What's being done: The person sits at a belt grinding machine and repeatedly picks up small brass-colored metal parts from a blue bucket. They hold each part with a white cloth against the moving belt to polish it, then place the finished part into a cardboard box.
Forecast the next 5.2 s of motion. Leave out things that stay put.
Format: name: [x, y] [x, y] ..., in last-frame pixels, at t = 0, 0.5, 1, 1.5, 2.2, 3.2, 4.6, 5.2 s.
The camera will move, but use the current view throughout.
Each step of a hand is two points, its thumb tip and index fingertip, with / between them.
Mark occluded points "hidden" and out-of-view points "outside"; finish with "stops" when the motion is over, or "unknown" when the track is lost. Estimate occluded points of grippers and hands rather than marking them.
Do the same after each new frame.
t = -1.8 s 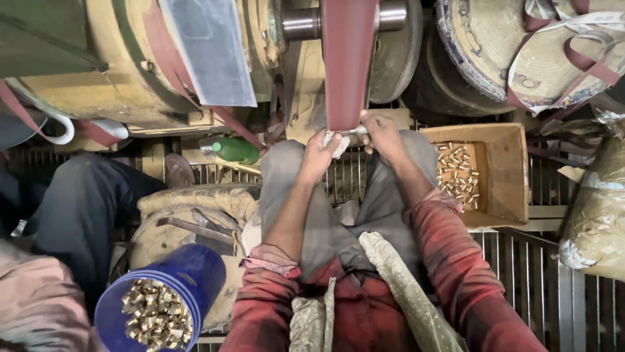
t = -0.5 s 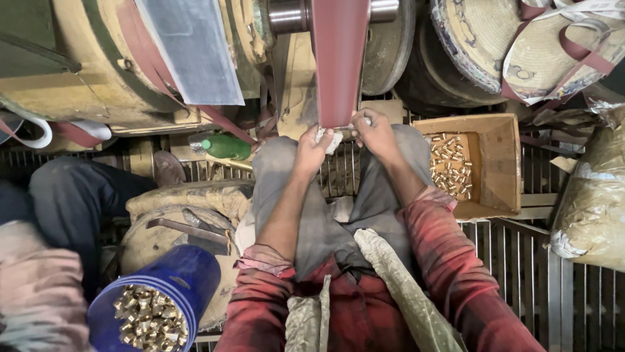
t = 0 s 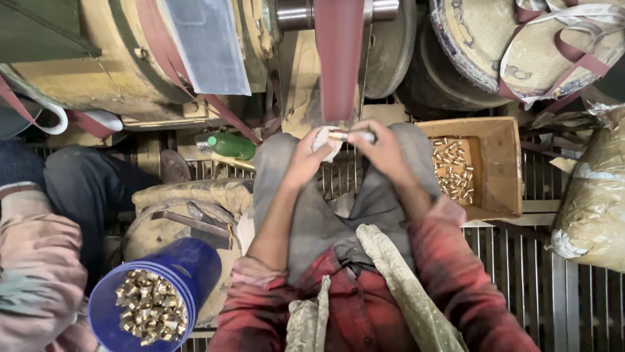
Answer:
white cloth: [327, 143] [284, 174] [168, 266] [180, 244] [313, 191] [265, 172] [330, 140] [325, 148]
metal holder rod: [361, 136] hidden hidden hidden [346, 189] [363, 180] [361, 123] [356, 135]
small brass part: [338, 135] [442, 136] hidden hidden hidden hidden hidden hidden
small brass part: hidden hidden hidden [177, 228] [331, 184] [351, 172] [339, 128] [336, 138]
left hand: [333, 140]/[334, 129] [291, 180]/[285, 161] [179, 261]/[166, 262] [172, 235]/[176, 225] [323, 181]/[329, 182] [274, 174]/[270, 162] [333, 131]/[337, 126] [327, 136]/[331, 140]
right hand: [349, 134]/[353, 132] [434, 150]/[431, 145] [473, 155]/[473, 165] [452, 141]/[451, 134] [335, 199]/[342, 178] [348, 184]/[357, 151] [351, 121]/[349, 116] [355, 137]/[352, 130]

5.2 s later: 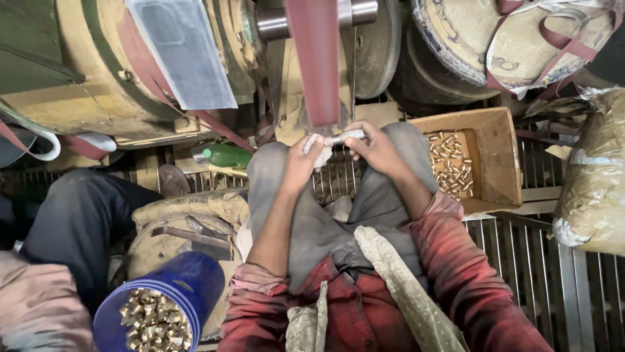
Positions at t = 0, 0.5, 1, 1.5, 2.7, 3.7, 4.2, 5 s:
white cloth: [320, 152] [326, 146] [326, 144] [325, 145] [326, 148] [328, 146] [323, 148] [153, 267]
metal holder rod: [350, 136] [352, 127] [354, 124] [353, 128] [354, 132] [358, 125] [353, 139] [441, 142]
left hand: [321, 140]/[326, 142] [327, 134]/[331, 132] [327, 133]/[331, 129] [327, 136]/[331, 134] [328, 137]/[331, 134] [330, 130]/[334, 128] [328, 143]/[330, 134] [165, 265]/[151, 257]
right hand: [348, 138]/[346, 132] [345, 124]/[345, 126] [346, 124]/[345, 123] [349, 132]/[350, 124] [348, 130]/[350, 127] [349, 116]/[345, 123] [344, 136]/[344, 136] [460, 138]/[462, 149]

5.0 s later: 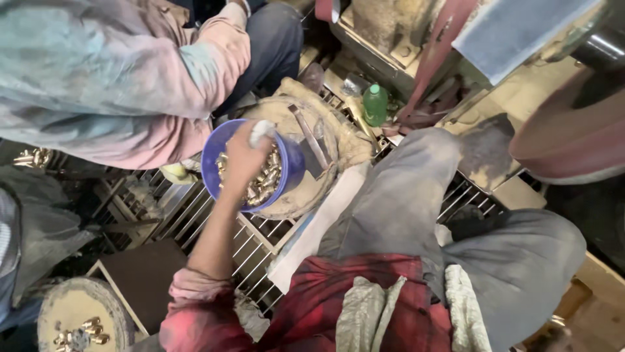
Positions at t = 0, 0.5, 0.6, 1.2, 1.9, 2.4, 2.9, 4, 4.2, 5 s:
white cloth: [262, 132] [235, 137] [246, 143] [375, 193] [387, 185] [379, 157] [442, 187] [460, 178] [454, 174] [457, 180]
metal holder rod: [554, 276] [586, 318] [603, 323] [407, 208] [410, 210] [483, 241] [484, 204] [499, 187] [476, 197] [503, 190]
small brass part: hidden hidden hidden [390, 197] [399, 200] [470, 217] [460, 188] [476, 172] [465, 183] [477, 177]
left hand: [271, 140]/[266, 124] [250, 161]/[250, 142] [249, 153]/[246, 135] [383, 205]/[385, 190] [392, 195]/[401, 180] [384, 165]/[391, 149] [449, 187]/[454, 180] [473, 171]/[475, 173] [464, 179]/[466, 174] [469, 173]/[471, 176]
right hand: [573, 292]/[559, 300] [573, 307]/[564, 309] [583, 314]/[581, 314] [400, 216]/[406, 198] [408, 207]/[405, 199] [472, 237]/[479, 217] [476, 205]/[482, 196] [496, 184]/[496, 180] [493, 193]/[479, 196] [497, 181]/[495, 181]

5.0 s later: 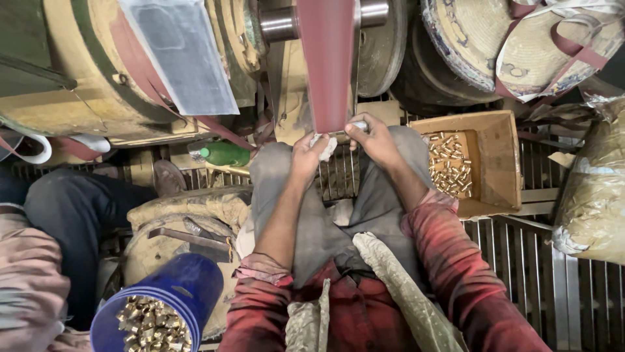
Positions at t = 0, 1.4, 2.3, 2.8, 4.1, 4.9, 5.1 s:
white cloth: [326, 147] [329, 147] [328, 145] [329, 145] [327, 144] [228, 210] [153, 275]
metal holder rod: [355, 126] [359, 126] [356, 127] [360, 125] [355, 126] [480, 122] [480, 124]
left hand: [327, 135]/[332, 134] [330, 133]/[335, 129] [329, 137]/[332, 131] [331, 133]/[334, 128] [329, 130]/[335, 127] [240, 212]/[228, 199] [164, 267]/[157, 266]
right hand: [345, 125]/[346, 125] [352, 119]/[349, 125] [349, 129]/[350, 123] [351, 119]/[348, 124] [344, 120]/[345, 121] [469, 121]/[469, 127] [454, 136]/[460, 143]

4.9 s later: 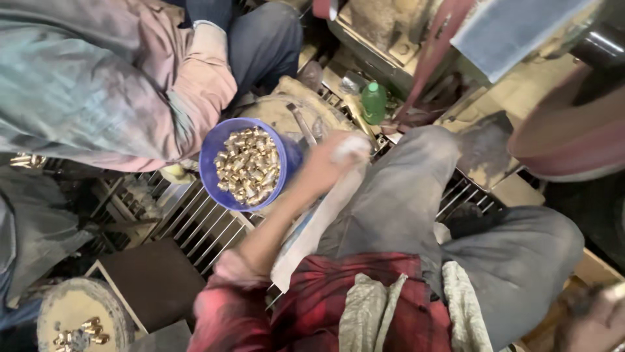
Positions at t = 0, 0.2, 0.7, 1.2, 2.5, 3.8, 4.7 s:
white cloth: [352, 148] [257, 137] [270, 142] [286, 149] [379, 165] [454, 177] [456, 176]
metal holder rod: [613, 292] [613, 294] [611, 297] [609, 301] [478, 224] [497, 186] [499, 187]
small brass part: hidden hidden hidden hidden [466, 202] [472, 173] [474, 173]
left hand: [358, 157]/[359, 140] [269, 140]/[263, 134] [252, 165]/[249, 159] [305, 157]/[304, 147] [377, 177]/[383, 149] [469, 168]/[473, 168] [467, 170]/[470, 171]
right hand: [603, 281]/[594, 286] [561, 277]/[558, 288] [520, 294]/[518, 309] [593, 289]/[597, 287] [469, 223]/[468, 211] [489, 178]/[490, 174] [494, 183]/[496, 179]

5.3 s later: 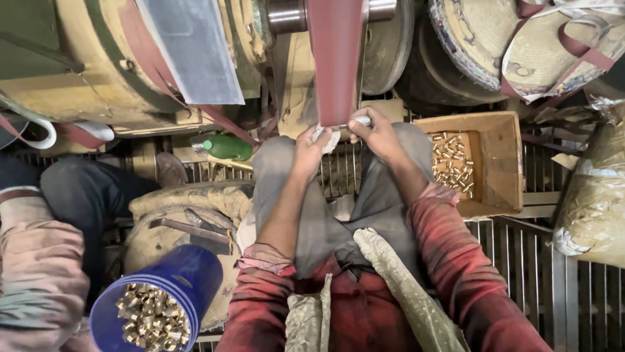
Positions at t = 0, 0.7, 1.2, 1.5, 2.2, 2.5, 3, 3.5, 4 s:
left hand: [331, 127]/[335, 123] [331, 133]/[334, 126] [331, 129]/[334, 124] [330, 142]/[331, 134] [332, 132]/[335, 126] stops
right hand: [348, 120]/[348, 118] [351, 125]/[351, 122] [356, 111]/[352, 124] [354, 133]/[353, 129] [351, 119]/[350, 122] [355, 114]/[353, 123] [357, 102]/[354, 121] [350, 123]/[351, 118] [354, 114]/[353, 125]

